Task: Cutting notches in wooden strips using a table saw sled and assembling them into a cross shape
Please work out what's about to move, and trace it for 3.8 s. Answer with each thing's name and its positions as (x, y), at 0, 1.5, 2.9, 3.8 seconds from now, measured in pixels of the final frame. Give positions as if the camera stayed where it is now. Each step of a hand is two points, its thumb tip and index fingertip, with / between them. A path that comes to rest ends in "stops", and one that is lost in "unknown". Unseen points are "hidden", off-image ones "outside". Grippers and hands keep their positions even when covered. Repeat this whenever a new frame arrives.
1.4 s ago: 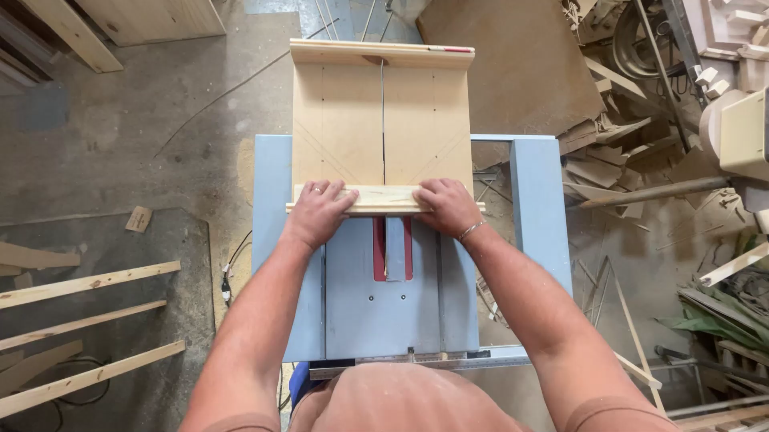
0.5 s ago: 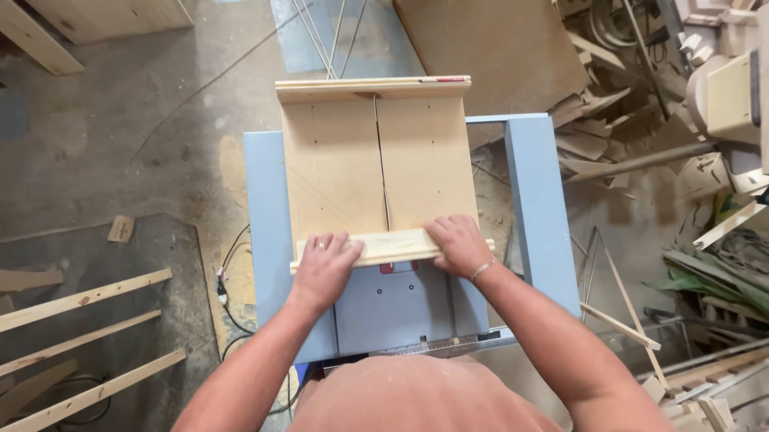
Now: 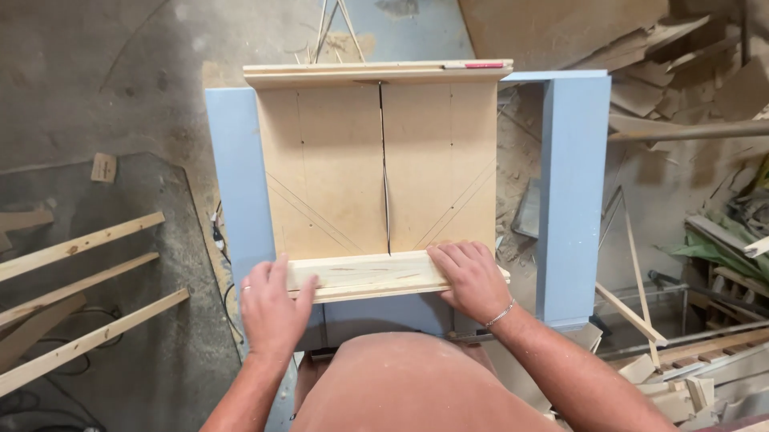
left hand: (313, 279)/(284, 259) (335, 283)/(332, 260) (336, 282)/(330, 252) (297, 274)/(289, 259)

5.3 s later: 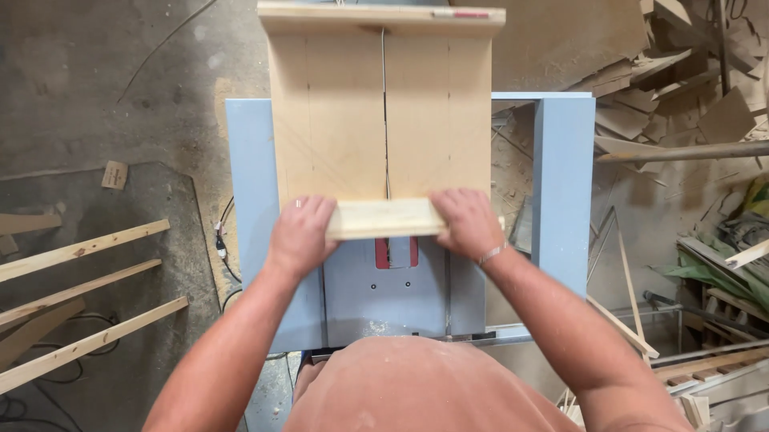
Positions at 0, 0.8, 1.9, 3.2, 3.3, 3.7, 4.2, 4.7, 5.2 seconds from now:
plywood table saw sled: (384, 118) (388, 175) (386, 134) (387, 182) (386, 181) (387, 182) (387, 183) (383, 96) (386, 132)
notched pale wooden strip: (387, 222) (390, 268) (387, 227) (390, 276) (390, 276) (389, 276) (390, 274) (388, 188) (389, 224)
notched wooden strip with dark streak: (387, 208) (388, 256) (386, 213) (389, 262) (389, 263) (388, 262) (390, 260) (387, 174) (388, 211)
left hand: (334, 238)/(331, 207) (305, 270)/(289, 255) (336, 239)/(337, 214) (305, 277)/(299, 261) (305, 277)/(298, 262) (306, 278)/(298, 262) (342, 292)/(339, 262) (336, 204)/(334, 173) (338, 239)/(337, 211)
right hand: (444, 233)/(431, 198) (445, 276)/(432, 244) (443, 234)/(431, 205) (439, 278)/(434, 250) (442, 278)/(434, 250) (449, 279)/(434, 250) (444, 284)/(434, 251) (442, 200)/(433, 166) (445, 235)/(433, 202)

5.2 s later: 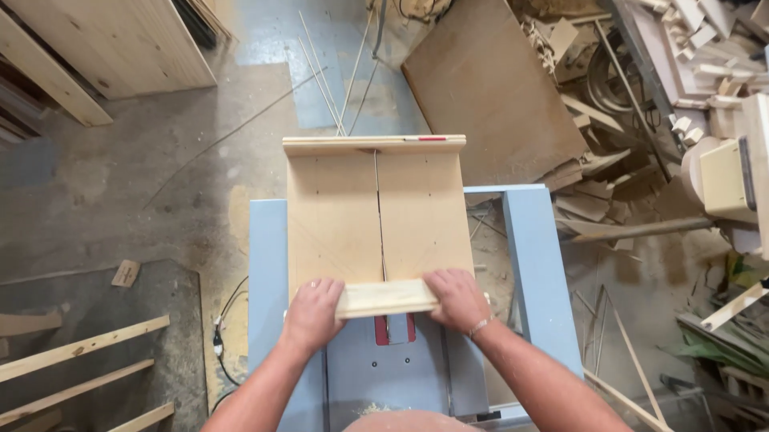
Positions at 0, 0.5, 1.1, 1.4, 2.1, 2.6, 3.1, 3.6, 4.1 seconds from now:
plywood table saw sled: (380, 222) (382, 262) (383, 256) (382, 258) (376, 186) (382, 258) (383, 254) (383, 254) (376, 188)
notched pale wooden strip: (386, 301) (390, 346) (391, 343) (391, 343) (382, 260) (389, 344) (390, 340) (390, 340) (382, 266)
notched wooden strip with dark streak: (384, 289) (389, 333) (389, 331) (389, 331) (381, 249) (388, 331) (389, 328) (389, 328) (381, 255)
left hand: (340, 317)/(339, 290) (313, 352)/(302, 340) (318, 346)/(302, 344) (341, 363)/(343, 329) (342, 274)/(337, 247) (357, 372)/(339, 327) (314, 345)/(303, 334) (357, 370)/(325, 327) (335, 283)/(332, 256)
right hand: (437, 309)/(424, 280) (441, 350)/(428, 320) (443, 347)/(429, 317) (440, 345)/(428, 318) (430, 268)/(420, 241) (442, 347)/(428, 319) (440, 344)/(428, 314) (437, 341)/(428, 314) (431, 274)/(421, 248)

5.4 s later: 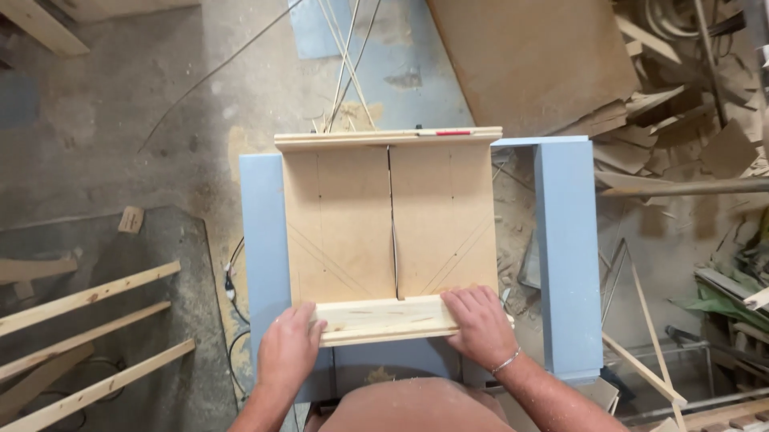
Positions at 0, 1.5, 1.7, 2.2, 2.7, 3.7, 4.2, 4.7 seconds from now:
plywood table saw sled: (392, 229) (387, 128) (391, 179) (394, 223) (394, 221) (394, 218) (387, 123) (394, 234)
notched pale wooden strip: (399, 323) (394, 213) (396, 269) (400, 315) (403, 314) (400, 311) (395, 213) (402, 330)
notched wooden strip with dark streak: (398, 308) (393, 201) (395, 255) (399, 301) (401, 301) (399, 296) (393, 202) (401, 315)
left hand: (321, 325)/(310, 320) (342, 229)/(332, 207) (343, 286)/(336, 262) (324, 318)/(309, 307) (322, 318)/(309, 311) (345, 325)/(350, 300) (353, 230)/(343, 204) (353, 344)/(353, 321)
right hand: (456, 330)/(443, 296) (444, 224)/(439, 193) (452, 277)/(443, 246) (453, 322)/(446, 292) (453, 316)/(446, 289) (441, 312)/(445, 286) (446, 223)/(442, 192) (452, 334)/(447, 305)

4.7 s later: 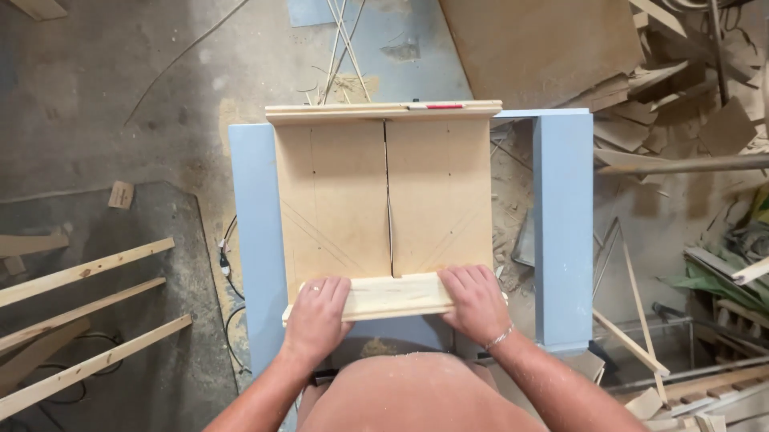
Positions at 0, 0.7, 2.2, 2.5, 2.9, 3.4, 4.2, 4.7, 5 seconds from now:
plywood table saw sled: (388, 205) (390, 204) (389, 202) (389, 201) (388, 195) (382, 93) (387, 208) stops
notched pale wooden strip: (395, 301) (398, 297) (398, 297) (398, 296) (396, 292) (389, 191) (395, 304) stops
notched wooden strip with dark streak: (394, 287) (397, 284) (397, 283) (397, 282) (395, 277) (388, 178) (394, 290) stops
left hand: (346, 315)/(346, 292) (318, 301)/(304, 288) (350, 306)/(319, 290) (356, 326)/(339, 282) (341, 304)/(337, 277) (338, 204)/(328, 179) (346, 314)/(331, 290) (326, 305)/(310, 287) (329, 319)/(305, 284)
right hand: (445, 305)/(441, 276) (439, 297)/(440, 272) (443, 299)/(441, 273) (443, 298)/(441, 273) (439, 293)/(438, 264) (441, 198)/(436, 168) (436, 325)/(442, 279) (460, 298)/(470, 275) (458, 310)/(469, 276)

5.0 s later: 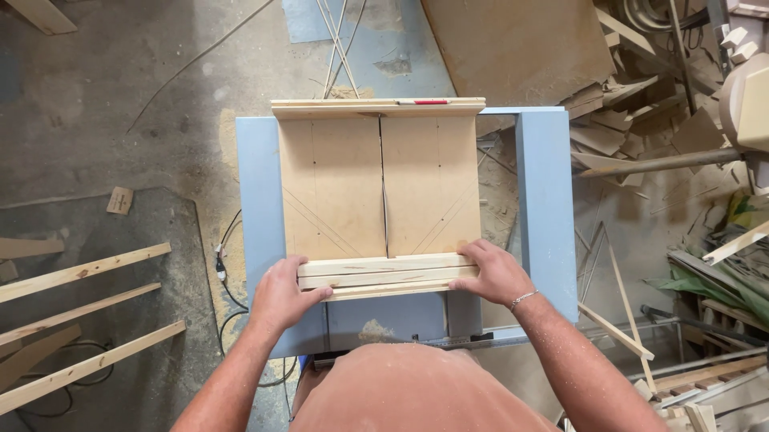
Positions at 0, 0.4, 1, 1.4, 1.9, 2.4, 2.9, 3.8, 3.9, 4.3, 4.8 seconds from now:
notched pale wooden strip: (388, 277) (380, 286) (358, 321) (302, 287) (269, 259) (288, 276) (339, 292) (340, 285) (340, 287) (336, 291) (335, 304)
notched wooden strip with dark streak: (387, 264) (380, 267) (369, 309) (367, 270) (355, 272) (372, 290) (321, 254) (326, 267) (326, 270) (323, 278) (309, 303)
left hand: (328, 292)/(305, 262) (297, 285)/(280, 284) (328, 334)/(321, 304) (265, 320)/(248, 283) (273, 299)/(278, 269) (283, 327)/(291, 284) (341, 323)/(346, 285) (333, 316)/(345, 285) (333, 319)/(344, 287) (337, 325)/(340, 316) (344, 346)/(336, 306)
right hand: (449, 285)/(459, 255) (454, 279)/(456, 262) (452, 300)/(432, 311) (437, 316)/(412, 301) (415, 327)/(408, 306) (441, 321)/(430, 302) (392, 329)/(388, 306) (404, 326)/(399, 299) (402, 327)/(397, 300) (406, 327)/(400, 305) (410, 329)/(394, 309)

